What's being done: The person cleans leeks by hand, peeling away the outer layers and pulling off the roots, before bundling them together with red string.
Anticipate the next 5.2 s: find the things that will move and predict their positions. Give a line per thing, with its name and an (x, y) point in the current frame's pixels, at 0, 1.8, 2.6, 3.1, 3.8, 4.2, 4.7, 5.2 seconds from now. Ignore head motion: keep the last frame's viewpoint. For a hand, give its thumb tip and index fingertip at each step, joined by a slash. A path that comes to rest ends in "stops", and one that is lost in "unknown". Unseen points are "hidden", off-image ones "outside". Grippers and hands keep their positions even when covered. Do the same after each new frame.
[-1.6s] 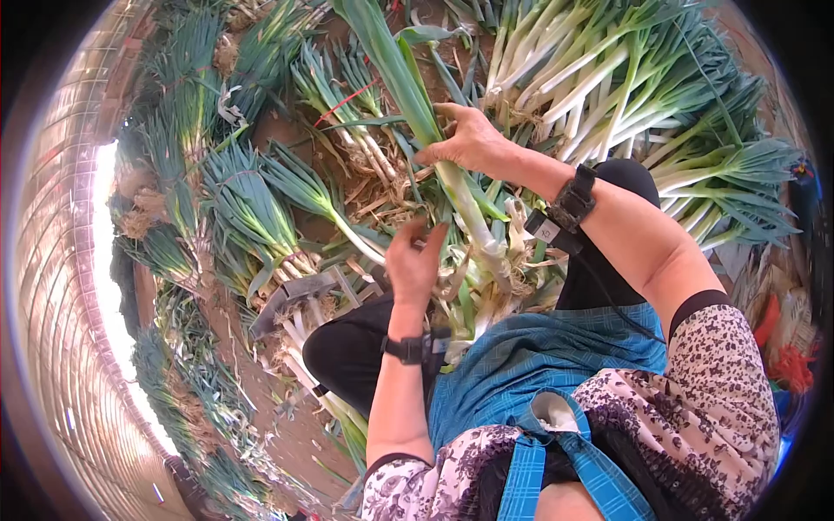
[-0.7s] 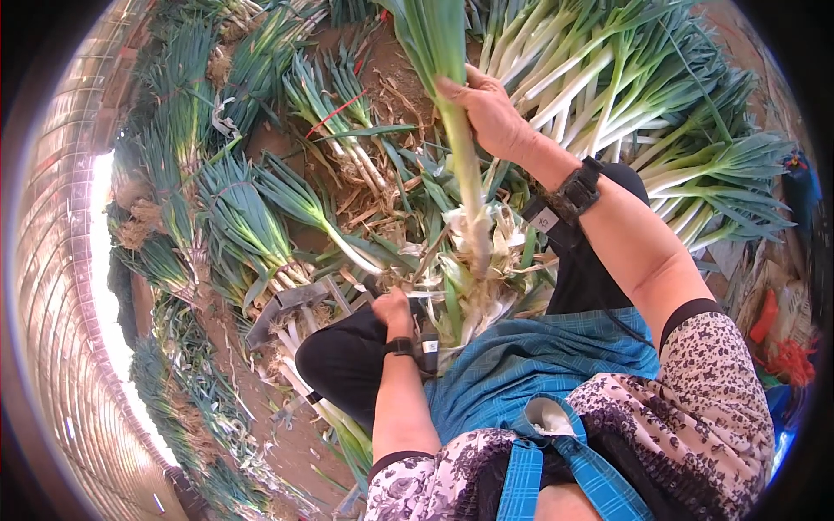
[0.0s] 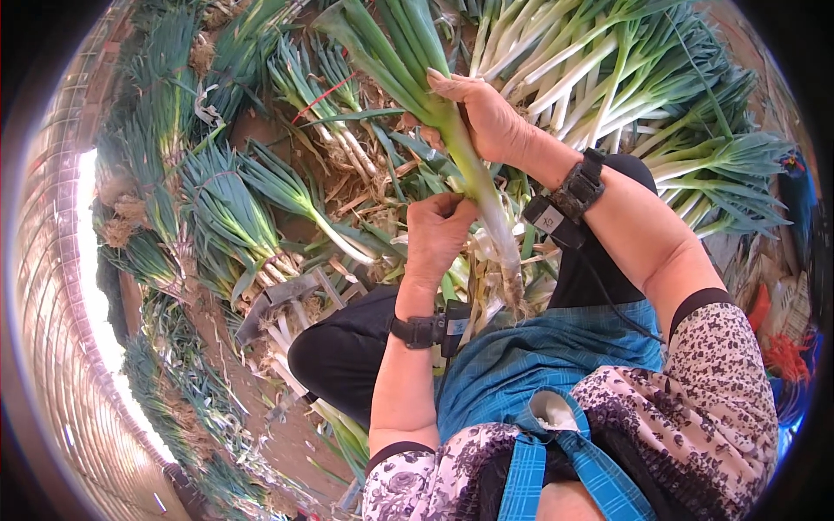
large leek with long white stalk: (456, 141) (439, 156) (493, 118) (490, 115) (488, 144) (508, 90) (595, 35) hidden
left hand: (474, 204)/(470, 205) (455, 205)/(448, 204) (484, 315)/(476, 321) (476, 220)/(455, 187) (477, 323)/(484, 317) (463, 355)/(452, 353) (453, 279)/(442, 271) (412, 290)/(405, 259)
right hand: (430, 73)/(406, 92) (410, 147)/(427, 130) (464, 49)/(474, 60) (481, 35)/(476, 54) (468, 65)/(470, 80) (514, 23)/(509, 34) outside (390, 165)/(396, 161)

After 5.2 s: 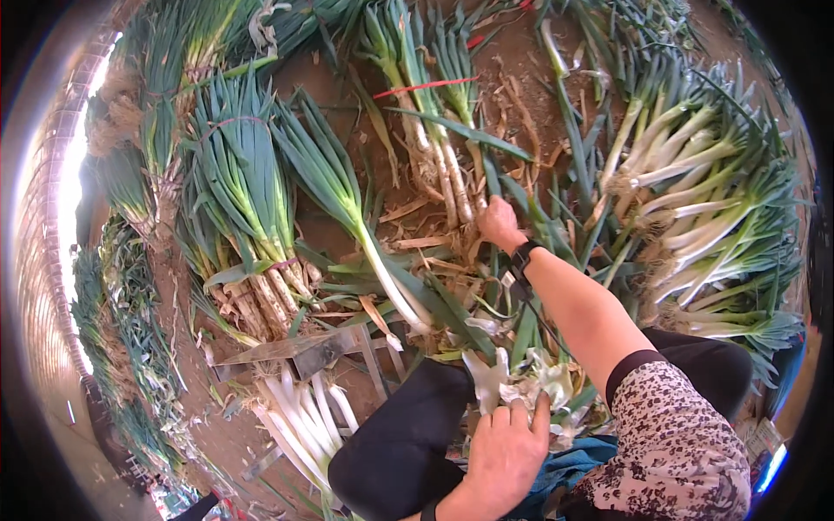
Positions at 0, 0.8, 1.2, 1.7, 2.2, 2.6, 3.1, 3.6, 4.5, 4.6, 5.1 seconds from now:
leek with green leaves and roots: (469, 124) (490, 260) (507, 250) (522, 324) (547, 332) (544, 322) (626, 309) (611, 309) (607, 322) stops
left hand: (534, 438)/(536, 400) (532, 365)/(516, 335) (556, 366)/(538, 346) (500, 297)/(508, 305) (534, 318)/(548, 313) (535, 312)/(545, 303) (579, 394)/(582, 390) (641, 321)/(643, 300) (640, 380)/(620, 363) (635, 378)/(621, 371) (604, 392)/(604, 379)
right hand: (480, 215)/(485, 211) (544, 352)/(539, 357) (520, 344)/(528, 329) (561, 452)/(573, 438) (564, 334)/(559, 347) (584, 452)/(596, 439) (675, 261)/(659, 260) (680, 282)/(664, 277) (673, 333)/(661, 292) (671, 349)/(659, 300) (665, 353)/(654, 291)

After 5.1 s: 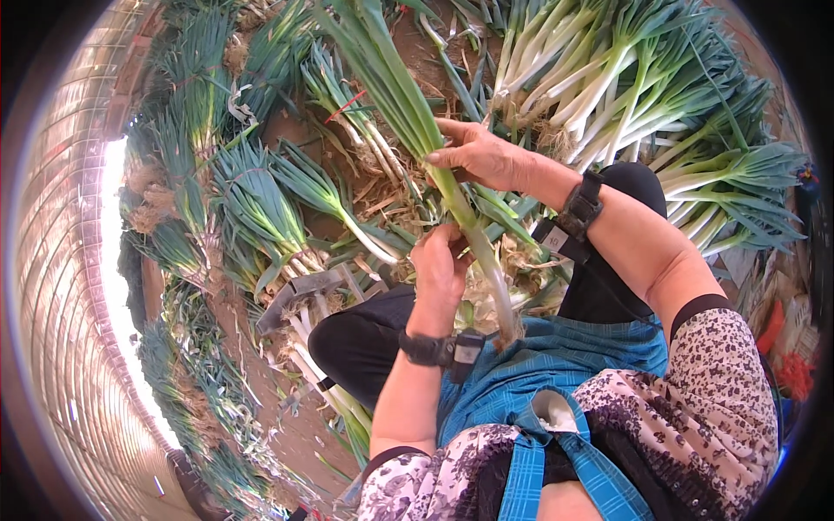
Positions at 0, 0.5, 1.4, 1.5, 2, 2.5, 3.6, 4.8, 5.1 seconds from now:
leek with green leaves and roots: (447, 185) (448, 198) (451, 158) (456, 159) (476, 132) (466, 151) (517, 131) (531, 145) (564, 142)
left hand: (452, 225)/(457, 219) (448, 215)/(450, 221) (468, 200)/(450, 196) (467, 199)/(456, 199) (471, 241)/(468, 242) (478, 195)/(463, 185) (498, 242)/(501, 247) (495, 284)/(498, 281) (508, 307)/(512, 295)
right hand: (425, 164)/(408, 138) (426, 167)/(411, 138) (427, 139)/(433, 106) (432, 140)/(440, 114) (453, 94)/(472, 86) (435, 131)/(460, 103) (510, 49)/(500, 66) (537, 79)/(530, 91) (556, 67)/(552, 80)

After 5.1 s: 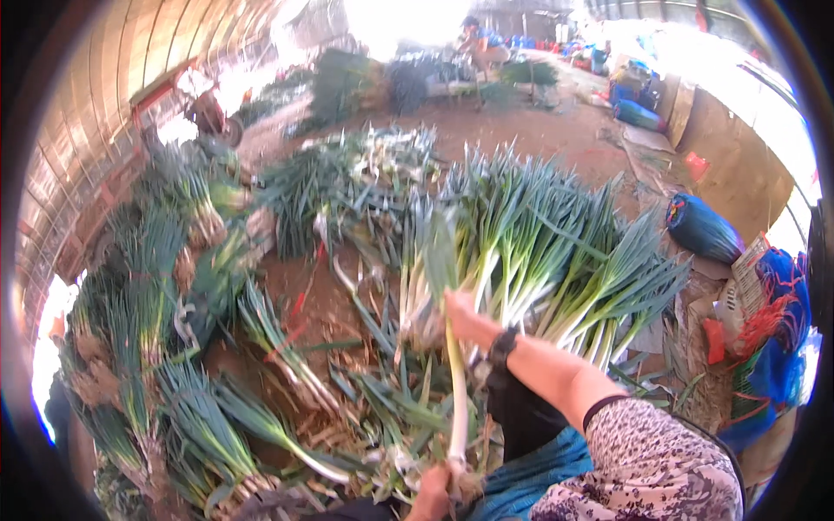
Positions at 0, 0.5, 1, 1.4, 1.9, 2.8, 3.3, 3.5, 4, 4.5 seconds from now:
leek with green leaves and roots: (453, 345) (455, 309) hidden hidden hidden hidden hidden hidden hidden hidden
thick leek with broad leaves: hidden (284, 362) (284, 362) (292, 360) (324, 373) (359, 419) (382, 434) (385, 432) (378, 420) (387, 415)
left hand: (453, 475)/(453, 465) (427, 484)/(435, 473) (425, 475)/(400, 453) (393, 472)/(375, 454) (406, 471)/(385, 454) (348, 416)/(361, 417) (364, 420)/(379, 412) (359, 420)/(368, 410) (351, 413)/(355, 407) (360, 414)/(372, 410)
right hand: (437, 292)/(436, 303) (445, 251)/(441, 257) (386, 312)/(388, 315) (339, 407)/(343, 397) (401, 416)/(410, 411) (402, 453)/(411, 455) (414, 446)/(422, 467) (397, 429)/(405, 445) (358, 397)/(364, 404) (365, 386)/(367, 390)

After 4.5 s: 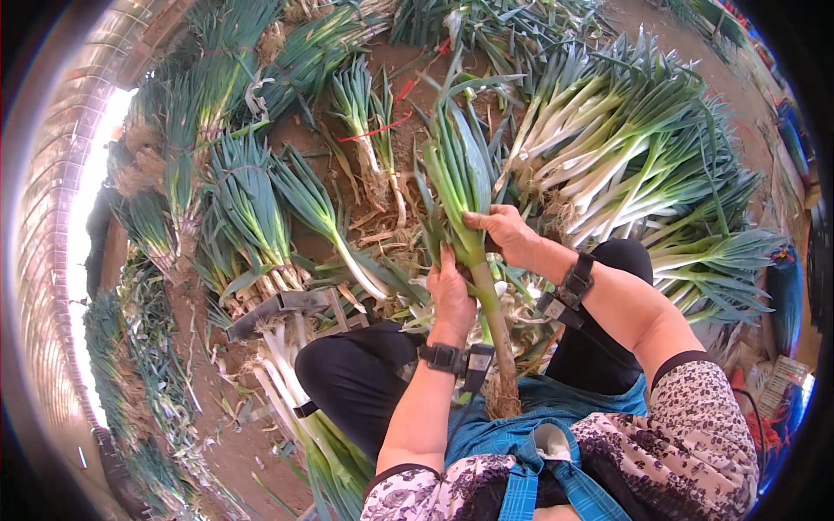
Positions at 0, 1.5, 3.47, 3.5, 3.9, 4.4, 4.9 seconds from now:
thick leek with broad leaves: (474, 258) (476, 222) (461, 239) (462, 240) (460, 225) (463, 231) (482, 224)
left hand: (445, 245)/(459, 244) (454, 276)/(445, 273) (466, 244)/(478, 238) (469, 246)/(480, 239) (473, 242)/(462, 242) (474, 251)/(463, 253) (490, 258)/(489, 261)
right hand: (466, 213)/(464, 218) (479, 172)/(475, 166) (446, 228)/(456, 202) (448, 225)/(458, 199) (451, 212)/(461, 189) (453, 228)/(472, 207) (468, 212)/(481, 191)

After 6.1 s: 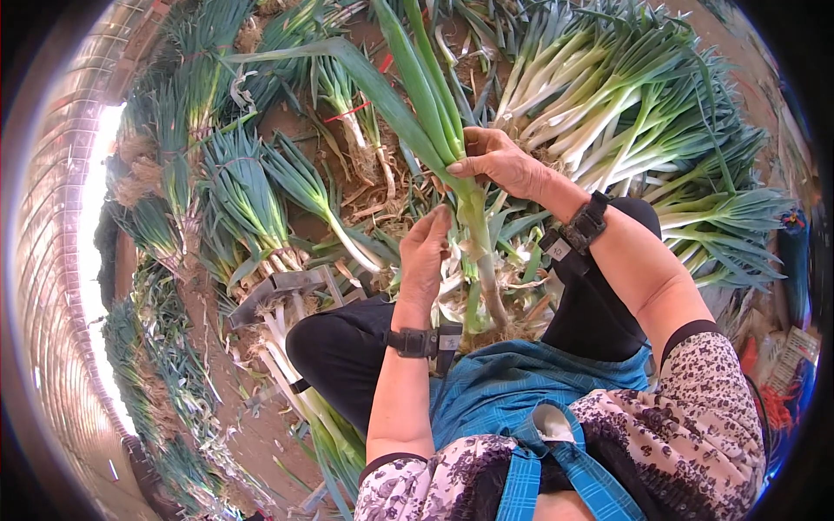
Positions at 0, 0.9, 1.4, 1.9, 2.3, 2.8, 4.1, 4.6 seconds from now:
thick leek with broad leaves: (467, 193) (465, 204) (449, 161) (456, 175) (472, 169) (482, 154) (528, 152) (557, 108)
left hand: (449, 218)/(452, 218) (462, 217)/(476, 214) (477, 306)/(471, 307) (432, 199)/(429, 198) (484, 223)/(473, 227) (480, 276)/(483, 280) (465, 332)/(483, 342) (417, 425)/(427, 430)
right hand: (449, 170)/(441, 149) (443, 174)/(423, 156) (424, 139)/(420, 122) (435, 145)/(440, 129) (454, 109)/(458, 106) (467, 85)/(454, 91) (542, 81)/(541, 87) (580, 45)/(580, 49)

